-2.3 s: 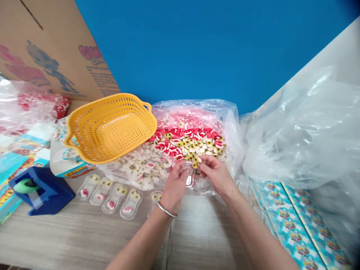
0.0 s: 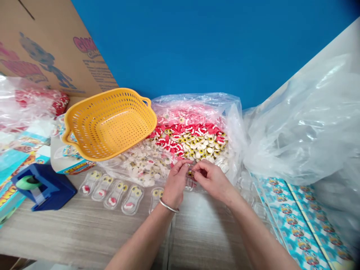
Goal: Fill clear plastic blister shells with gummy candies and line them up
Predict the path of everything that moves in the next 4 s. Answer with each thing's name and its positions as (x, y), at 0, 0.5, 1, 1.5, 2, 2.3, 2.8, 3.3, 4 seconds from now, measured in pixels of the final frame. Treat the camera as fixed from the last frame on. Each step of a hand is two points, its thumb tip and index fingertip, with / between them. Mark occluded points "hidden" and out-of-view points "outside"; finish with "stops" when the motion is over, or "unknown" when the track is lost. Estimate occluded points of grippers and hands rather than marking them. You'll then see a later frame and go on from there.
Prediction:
clear plastic blister shell: (190, 178) (190, 177) (199, 185) (234, 225) (251, 233) (254, 232) (259, 231) (275, 225) (220, 197)
yellow gummy eyes: (191, 172) hidden hidden hidden (255, 224) (258, 223) (262, 222) (275, 216) (220, 187)
clear plastic blister lid: hidden hidden hidden hidden hidden hidden hidden (314, 237) (290, 199)
left hand: (191, 164)/(193, 163) (193, 167)/(196, 161) (200, 178)/(207, 167) (240, 213)/(240, 199) (262, 223)/(253, 211) (267, 224)/(252, 209) (274, 223)/(258, 211) (272, 210)/(268, 203) (220, 187)/(217, 175)
right hand: (195, 172)/(193, 175) (195, 169)/(189, 168) (205, 179)/(198, 177) (244, 219)/(235, 211) (318, 224)/(312, 213) (303, 202)/(299, 198) (291, 192)/(288, 189) (338, 237)/(319, 235) (288, 196)/(285, 193)

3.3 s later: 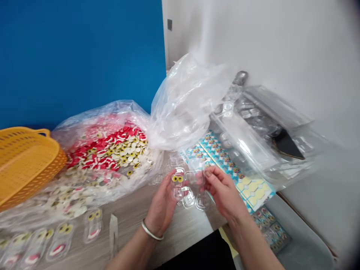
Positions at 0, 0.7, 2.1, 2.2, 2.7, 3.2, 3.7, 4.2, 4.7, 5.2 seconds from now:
clear plastic blister shell: (178, 185) (131, 188) (158, 183) (164, 184) (171, 183) (171, 184) (172, 181) (168, 188) (133, 225) (112, 218)
yellow gummy eyes: (178, 178) (130, 179) (158, 173) (165, 176) (173, 175) (172, 175) (172, 173) (167, 179) (131, 214) (110, 210)
red and white gummy mouth: hidden hidden (155, 191) (163, 191) (171, 190) (170, 190) (171, 188) (167, 196) (133, 237) (121, 231)
clear plastic blister lid: (197, 178) (186, 161) hidden hidden hidden hidden hidden hidden hidden hidden
clear plastic blister lid: hidden hidden hidden hidden hidden (199, 161) (197, 162) (170, 187) (133, 225) (112, 218)
left hand: (170, 176)/(177, 171) (122, 180)/(130, 171) (150, 170)/(160, 164) (157, 172)/(166, 167) (168, 171)/(174, 167) (168, 172)/(174, 168) (168, 170)/(173, 166) (167, 181)/(169, 171) (131, 225)/(127, 204) (104, 241)/(109, 228)
right hand: (204, 171)/(201, 175) (182, 160)/(185, 158) (161, 186)/(154, 185) (183, 177)/(178, 176) (191, 164)/(194, 154) (203, 160)/(203, 154) (203, 159)/(202, 156) (173, 193)/(175, 184) (137, 228)/(141, 228) (117, 218)/(118, 212)

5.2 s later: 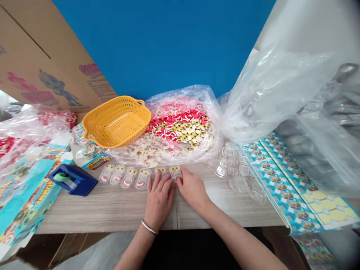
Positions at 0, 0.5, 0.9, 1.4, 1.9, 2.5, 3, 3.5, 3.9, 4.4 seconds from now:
red and white gummy mouth: (186, 187) (175, 181) stops
clear plastic blister shell: hidden hidden (236, 184) (201, 165) (182, 148) (183, 150) (186, 150) (186, 151) (184, 145) (186, 145)
yellow gummy eyes: hidden hidden hidden hidden hidden hidden (185, 145) (184, 144) (184, 140) (185, 138)
red and white gummy mouth: hidden hidden hidden hidden hidden hidden hidden hidden (196, 116) (189, 142)
left hand: (173, 189)/(176, 182) (178, 188)/(180, 180) (226, 188)/(224, 181) (200, 157)/(199, 158) (186, 148)/(177, 140) (187, 148)/(182, 142) (190, 145)/(188, 141) unknown
right hand: (179, 177)/(179, 174) (207, 186)/(208, 180) (245, 190)/(242, 182) (208, 166)/(203, 167) (197, 131)/(195, 132) (196, 137)/(195, 140) (190, 144)/(186, 145) (190, 142)/(186, 144) (195, 118)/(194, 115) (192, 140)/(188, 141)

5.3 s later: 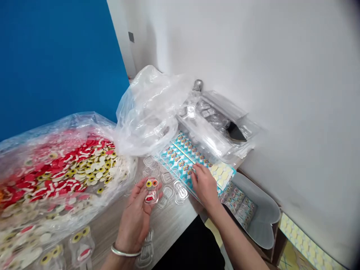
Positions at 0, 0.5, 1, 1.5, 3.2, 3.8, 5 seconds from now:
clear plastic blister shell: (151, 191) (156, 191) (155, 192) (146, 194) outside stops
yellow gummy eyes: (151, 183) (156, 183) (155, 184) (145, 186) hidden outside outside
red and white gummy mouth: (150, 198) (156, 197) (153, 198) hidden outside stops
clear plastic blister lid: hidden hidden (189, 161) (147, 194) outside stops
clear plastic blister shell: (146, 249) (146, 249) (146, 249) (146, 249) (146, 249) (140, 231) (81, 205)
left hand: (150, 186)/(148, 179) (155, 184)/(154, 177) (154, 183)/(152, 178) (141, 187)/(141, 182) unknown
right hand: (192, 172)/(190, 167) (192, 161)/(194, 163) (192, 157)/(193, 160) (148, 203)/(148, 205) (149, 243)/(148, 224) (145, 226)/(138, 223) (93, 181)/(92, 182)

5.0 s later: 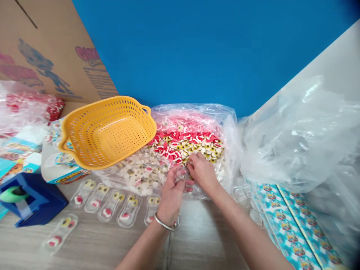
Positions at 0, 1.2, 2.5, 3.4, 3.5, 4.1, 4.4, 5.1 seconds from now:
clear plastic blister shell: (181, 177) (184, 181) (211, 202) (254, 241) (253, 239) (251, 228) (248, 223) (289, 243)
yellow gummy eyes: (188, 160) (184, 171) (210, 191) (251, 228) (250, 226) (248, 217) (245, 212) (279, 225)
red and white gummy mouth: hidden hidden (206, 204) (246, 243) (245, 241) (244, 232) (241, 227) hidden
left hand: (186, 181)/(182, 167) (184, 171)/(184, 169) (211, 192)/(208, 182) (251, 228)/(248, 217) (250, 227)/(247, 215) (248, 219)/(245, 208) (246, 214)/(242, 203) (300, 237)/(275, 212)
right hand: (192, 163)/(190, 162) (190, 176)/(183, 173) (210, 219)/(202, 211) (302, 231)/(291, 221) (290, 215)/(282, 208) (281, 166)/(276, 161) (279, 156)/(270, 157) (301, 252)/(307, 253)

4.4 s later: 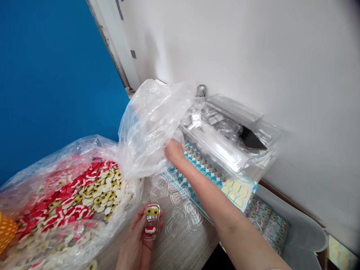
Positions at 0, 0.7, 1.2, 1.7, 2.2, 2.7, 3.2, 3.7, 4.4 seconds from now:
clear plastic blister shell: (151, 221) (164, 215) (166, 232) (161, 238) (163, 237) (168, 235) (170, 242) (164, 237) (152, 232)
yellow gummy eyes: (152, 211) (160, 205) (165, 223) (163, 228) (166, 227) (173, 226) (168, 227) (163, 227) (151, 223)
red and white gummy mouth: (150, 229) hidden hidden (159, 244) (161, 244) (166, 243) (168, 251) hidden hidden
clear plastic blister lid: hidden (170, 202) (166, 224) (165, 231) (166, 229) (169, 212) (173, 221) (172, 217) (189, 182)
left hand: (150, 214)/(150, 205) (165, 206)/(163, 194) (174, 225)/(174, 214) (162, 221)/(172, 217) (163, 222)/(173, 218) (162, 218)/(176, 219) (172, 222)/(180, 225) (176, 237)/(175, 241) (160, 230)/(159, 236)
right hand: (164, 144)/(163, 147) (179, 211)/(181, 209) (172, 220)/(170, 221) (170, 239)/(171, 238) (172, 236)/(173, 245) (175, 212)/(179, 216) (175, 212)/(172, 201) (171, 219)/(167, 203) (187, 185)/(189, 174)

